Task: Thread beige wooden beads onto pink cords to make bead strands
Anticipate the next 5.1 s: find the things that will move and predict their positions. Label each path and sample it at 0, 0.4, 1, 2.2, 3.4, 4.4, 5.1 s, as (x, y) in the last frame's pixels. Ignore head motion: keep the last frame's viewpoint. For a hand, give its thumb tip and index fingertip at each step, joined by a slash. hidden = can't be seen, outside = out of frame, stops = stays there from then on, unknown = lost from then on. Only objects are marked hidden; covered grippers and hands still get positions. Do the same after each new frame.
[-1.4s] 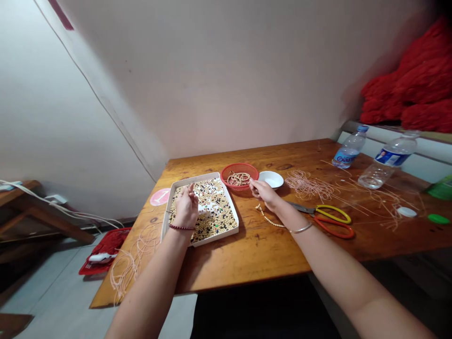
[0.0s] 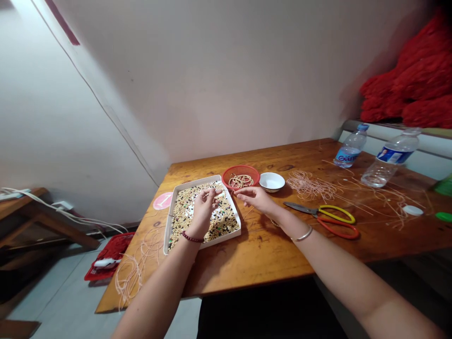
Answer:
beige bead strand on pink cord: (273, 221) (273, 222) (270, 217) (285, 224) (283, 253) (262, 265) (245, 259)
left hand: (217, 188)/(216, 192) (217, 189)/(218, 193) (238, 211)/(237, 208) (228, 181)/(226, 179) (103, 303)/(106, 300) (156, 310)/(157, 307) (133, 293)/(135, 287)
right hand: (237, 196)/(234, 195) (236, 201)/(237, 203) (250, 180)/(247, 183) (320, 216)/(312, 207) (328, 218)/(325, 218) (336, 188)/(341, 190) (306, 218)/(306, 217)

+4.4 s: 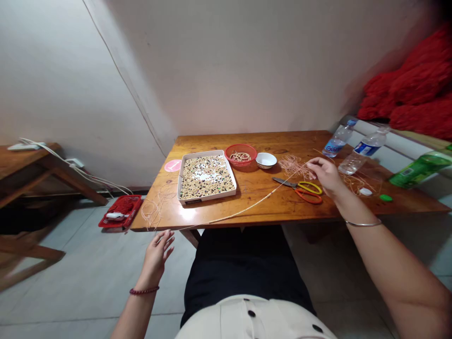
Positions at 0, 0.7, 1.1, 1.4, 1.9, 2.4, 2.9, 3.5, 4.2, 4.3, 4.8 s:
beige bead strand on pink cord: (246, 209) (235, 208) stops
scissors with yellow and orange handles: (298, 187) (298, 187) (298, 187) (296, 184) (297, 182) (324, 174) (296, 215) (268, 190) stops
left hand: (170, 232)/(170, 231) (157, 217)/(156, 217) (159, 216)/(156, 217) (160, 218)/(158, 218) (162, 218)/(160, 219) (160, 218)/(157, 218) (151, 221)/(148, 221) (159, 222)/(155, 221) stops
right hand: (306, 164)/(309, 166) (284, 186)/(284, 187) (308, 177)/(311, 180) (299, 189)/(306, 183) (301, 187)/(306, 186) (313, 182)/(322, 183) (292, 222)/(293, 226) (272, 191)/(271, 187) (273, 188)/(272, 184) (271, 192)/(270, 187) (271, 191)/(270, 187)

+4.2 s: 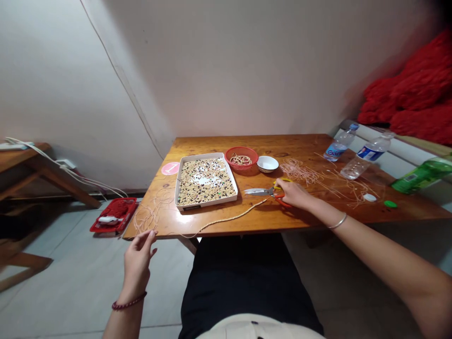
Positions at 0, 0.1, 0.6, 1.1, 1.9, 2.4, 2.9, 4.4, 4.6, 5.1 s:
beige bead strand on pink cord: (232, 218) (233, 218) (236, 219) (243, 206) (228, 207) (212, 217) (204, 219) stops
scissors with yellow and orange handles: (273, 192) (271, 196) (271, 195) (281, 173) (307, 146) (283, 169) (287, 176) (257, 213) (255, 210) (255, 201)
left hand: (156, 231)/(153, 230) (156, 231)/(153, 231) (155, 231)/(153, 229) (164, 230)/(161, 230) (174, 232)/(174, 231) (172, 233)/(173, 232) (165, 232)/(163, 230) (159, 233)/(159, 232) stops
right hand: (276, 194)/(275, 190) (274, 198)/(273, 193) (274, 197)/(273, 193) (282, 178)/(283, 173) (297, 155)/(308, 149) (284, 173)/(286, 168) (279, 181)/(288, 182) (254, 202)/(258, 219) (251, 199)/(257, 215) (250, 190)/(254, 203)

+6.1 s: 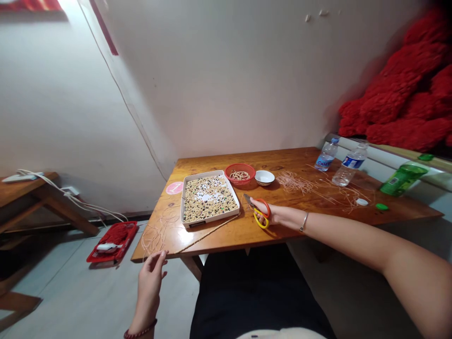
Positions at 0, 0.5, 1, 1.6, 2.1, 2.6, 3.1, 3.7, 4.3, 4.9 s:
beige bead strand on pink cord: (208, 233) (209, 232) (208, 233) (209, 235) (213, 240) (213, 223) (263, 199) (250, 195) stops
scissors with yellow and orange handles: (256, 209) (265, 211) (283, 195) stops
left hand: (167, 251)/(166, 252) (167, 251)/(166, 252) (169, 250)/(168, 251) (172, 250)/(170, 252) (175, 247)/(174, 249) (190, 211)/(189, 212) (244, 175)/(244, 177) (245, 185)/(241, 178) (247, 185)/(246, 185) (240, 179)/(239, 180)
right hand: (249, 198)/(255, 210) (259, 201)/(262, 214) (283, 200)/(286, 197) (243, 199)/(243, 198) (247, 200)/(248, 199) (253, 184)/(254, 183) (254, 168)/(257, 168) (252, 175)/(253, 179) (247, 184)/(249, 184) (253, 173)/(247, 179)

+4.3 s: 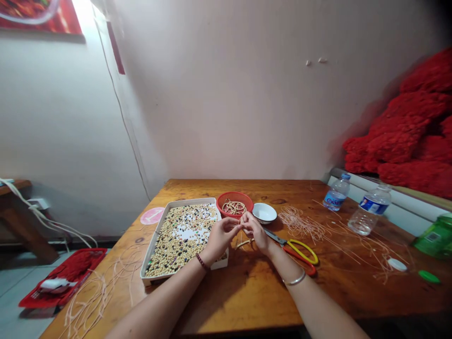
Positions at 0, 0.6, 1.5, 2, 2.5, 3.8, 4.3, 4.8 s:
beige bead strand on pink cord: (245, 243) (249, 246) (245, 240) (245, 261) (247, 258) stops
left hand: (244, 227)/(243, 226) (234, 217)/(234, 219) (232, 213)/(230, 216) (240, 221)/(239, 223) (242, 226)/(241, 228) (240, 225)/(240, 228) (237, 224)/(238, 227) (244, 232)/(244, 232)
right hand: (244, 224)/(247, 224) (253, 210)/(244, 218) (239, 228)/(233, 231) (241, 224)/(240, 230) (235, 227)/(234, 233) (240, 218)/(242, 232) (239, 219)/(241, 231) (240, 221)/(244, 234)

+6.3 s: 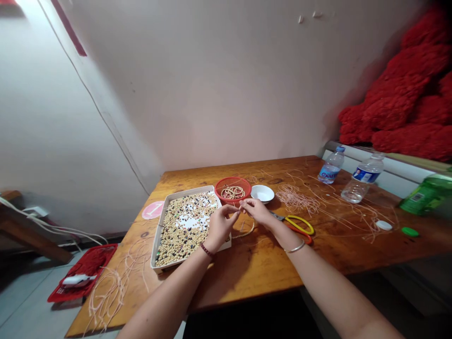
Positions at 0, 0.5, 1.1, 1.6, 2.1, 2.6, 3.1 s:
beige bead strand on pink cord: (244, 233) (242, 226) (249, 211) (248, 208) (253, 217) (252, 219) (253, 221)
left hand: (240, 211)/(241, 212) (232, 203)/(232, 204) (228, 201)/(226, 203) (227, 200)/(225, 202) (232, 202)/(224, 198) (232, 202)/(227, 202) (239, 207)/(236, 205)
right hand: (239, 200)/(240, 210) (248, 192)/(247, 202) (256, 188)/(256, 197) (257, 186)/(258, 197) (258, 185)/(261, 195) (250, 193)/(252, 201) (248, 194)/(250, 202)

